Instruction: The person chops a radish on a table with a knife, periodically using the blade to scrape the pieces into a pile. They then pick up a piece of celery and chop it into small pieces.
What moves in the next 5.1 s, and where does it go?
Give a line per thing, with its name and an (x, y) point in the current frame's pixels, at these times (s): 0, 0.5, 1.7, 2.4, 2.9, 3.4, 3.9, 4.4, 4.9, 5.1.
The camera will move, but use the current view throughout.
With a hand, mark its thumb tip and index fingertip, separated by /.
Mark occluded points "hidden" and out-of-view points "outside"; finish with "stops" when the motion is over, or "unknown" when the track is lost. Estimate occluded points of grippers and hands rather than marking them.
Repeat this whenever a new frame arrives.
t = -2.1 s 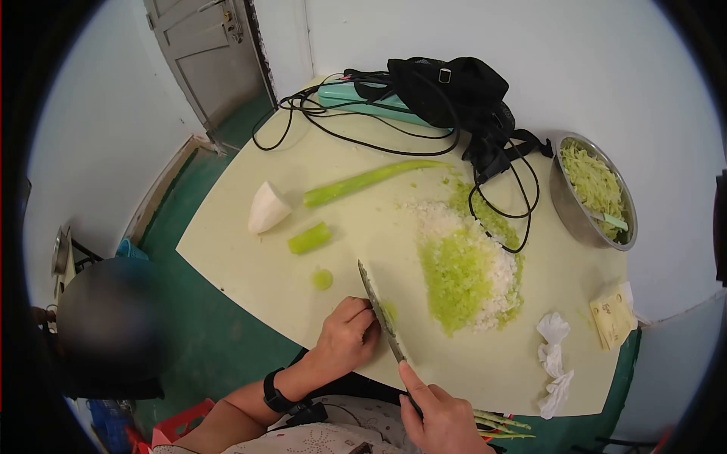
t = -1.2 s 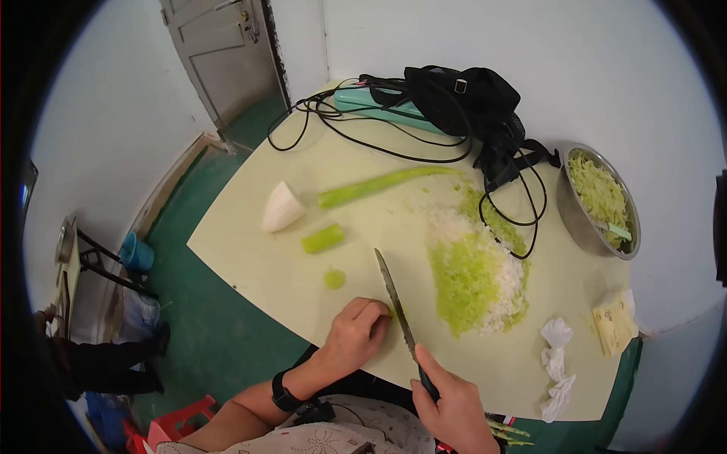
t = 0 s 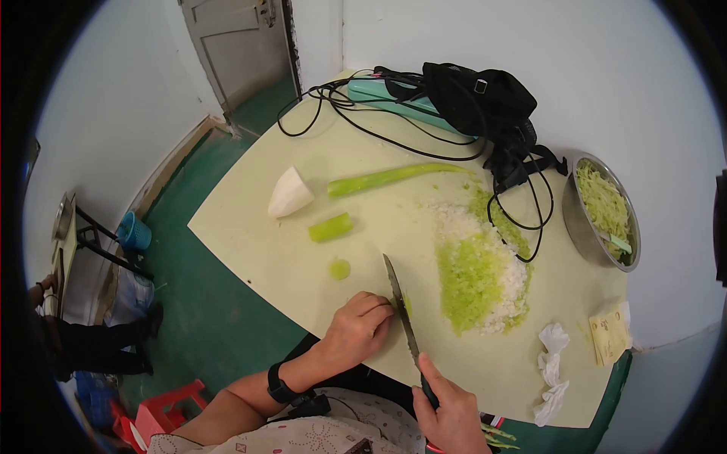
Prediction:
black kitchen knife: (407, 325) (404, 324) (405, 313) (396, 318) (431, 314) (443, 328) (417, 330) (410, 324) (423, 323) (425, 321)
left hand: (386, 318)/(391, 311) (385, 318)/(390, 311) (383, 317)/(388, 312) (379, 320)/(386, 313) (377, 318)/(392, 301) (394, 320)/(405, 310) (397, 317)/(396, 297) (390, 315)/(396, 305) (371, 256)/(415, 284) (372, 260)/(414, 285)
right hand: (419, 390)/(425, 353) (416, 394)/(422, 358) (418, 380)/(423, 344) (406, 382)/(412, 345) (431, 381)/(448, 341) (438, 387)/(459, 350) (414, 384)/(431, 350) (412, 386)/(423, 353) (440, 389)/(441, 348) (442, 379)/(440, 343)

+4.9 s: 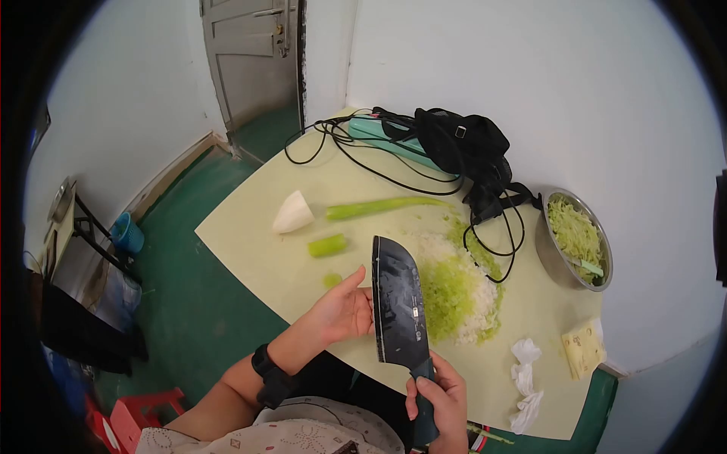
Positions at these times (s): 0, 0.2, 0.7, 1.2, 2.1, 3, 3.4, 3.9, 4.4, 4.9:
black kitchen knife: (403, 323) (405, 323) (435, 328) (415, 334) (388, 331) (394, 322) (388, 320) (388, 320) (393, 319) (387, 322)
left hand: (362, 267)/(398, 292) (362, 271)/(397, 294) (373, 283)/(374, 272) (373, 296)/(369, 272) (370, 319)/(375, 311) stops
right hand: (418, 380)/(418, 347) (420, 372)/(418, 344) (436, 373)/(441, 346) (414, 383)/(423, 354) (395, 393)/(398, 360) (404, 380)/(409, 347) (398, 378)/(402, 346) (400, 380)/(403, 347) (403, 378)/(410, 346) (396, 379)/(400, 348)

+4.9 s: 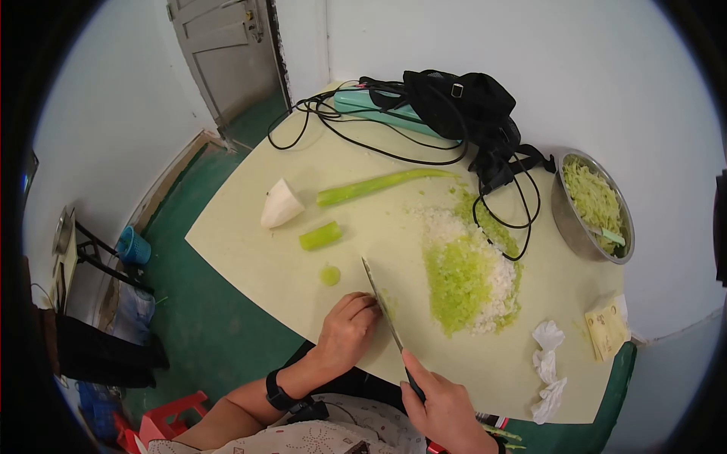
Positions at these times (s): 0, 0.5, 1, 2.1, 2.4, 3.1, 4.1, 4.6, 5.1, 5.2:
black kitchen knife: (390, 322) (412, 316) (404, 331) (405, 332) (390, 334) (386, 324) stops
left hand: (372, 317)/(378, 307) (367, 294)/(369, 282) (362, 300)/(366, 298) (377, 327)/(371, 294) (371, 323)/(370, 304) (371, 320)/(374, 310) stops
right hand: (404, 385)/(406, 351) (418, 381)/(432, 348) (409, 392)/(423, 362) (419, 392)/(426, 362) (407, 401)/(412, 368) (399, 394)/(401, 358) (402, 385)/(404, 349) (399, 389)/(402, 347) (403, 381)/(404, 344) (399, 383)/(404, 347)

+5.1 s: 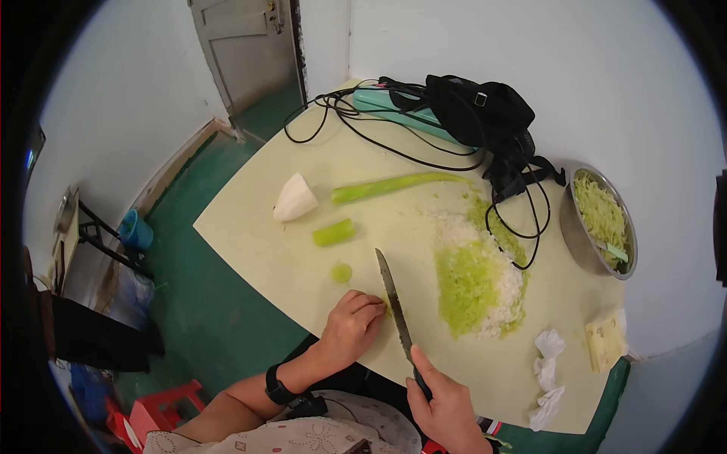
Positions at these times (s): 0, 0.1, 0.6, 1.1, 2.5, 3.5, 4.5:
black kitchen knife: (400, 319) (399, 320) (396, 318) (399, 310) (407, 322) (389, 325) (384, 314)
left hand: (380, 314)/(384, 307) (379, 315)/(383, 308) (379, 316)/(383, 308) (378, 320)/(381, 307) (388, 329)/(377, 293) (372, 320)/(377, 309) (373, 319)/(377, 311)

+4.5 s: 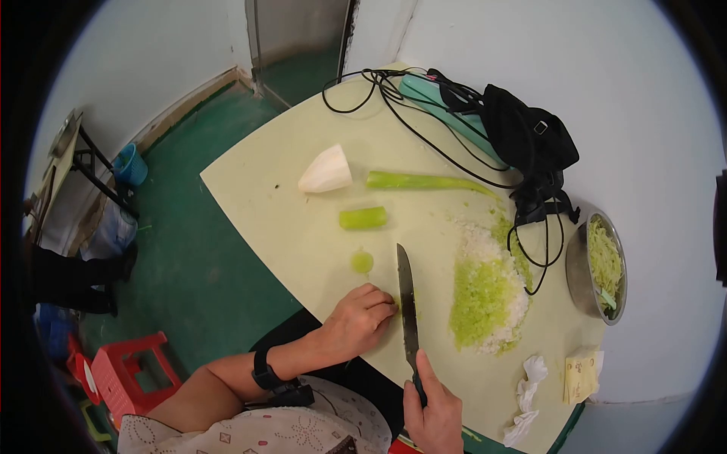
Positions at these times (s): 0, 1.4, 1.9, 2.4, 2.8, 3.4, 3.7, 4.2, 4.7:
black kitchen knife: (409, 317) (412, 309) (402, 309) (405, 318) (407, 307) (412, 308) (402, 316) (434, 309) (418, 319)
thin green celery slices: (399, 304) (398, 304) (409, 302) (411, 305) (412, 305) (398, 306) (408, 304) (413, 302) (407, 305)
right hand: (412, 384)/(423, 350) (413, 365)/(426, 332) (404, 368)/(416, 333) (406, 383)/(420, 350) (406, 369)/(419, 338) (409, 371)/(424, 340) (406, 381)/(416, 348) (426, 368)/(446, 336) (413, 381)/(430, 352)

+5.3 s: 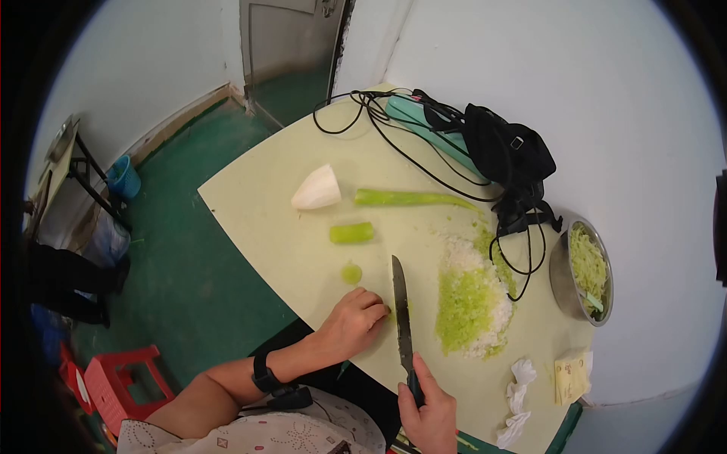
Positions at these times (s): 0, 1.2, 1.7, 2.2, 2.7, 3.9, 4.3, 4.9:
black kitchen knife: (403, 325) (394, 317) (405, 314) (402, 311) (411, 312) (396, 314) stops
thin green celery slices: (394, 312) (402, 308) (388, 314) (385, 308) (390, 309) (386, 311) (385, 311) (380, 308)
left hand: (379, 320)/(385, 313) (378, 321)/(383, 316) (371, 320)/(380, 316) (373, 311)/(373, 305) (377, 315)/(377, 310) (376, 318)/(379, 314) (373, 319)/(380, 312) (364, 312)/(373, 293)
right hand: (406, 384)/(419, 354) (399, 376)/(409, 344) (407, 376)/(419, 344) (401, 373)/(414, 340) (409, 369)/(422, 339) (397, 370)/(408, 337) (398, 371)/(410, 341) (395, 364)/(408, 336)

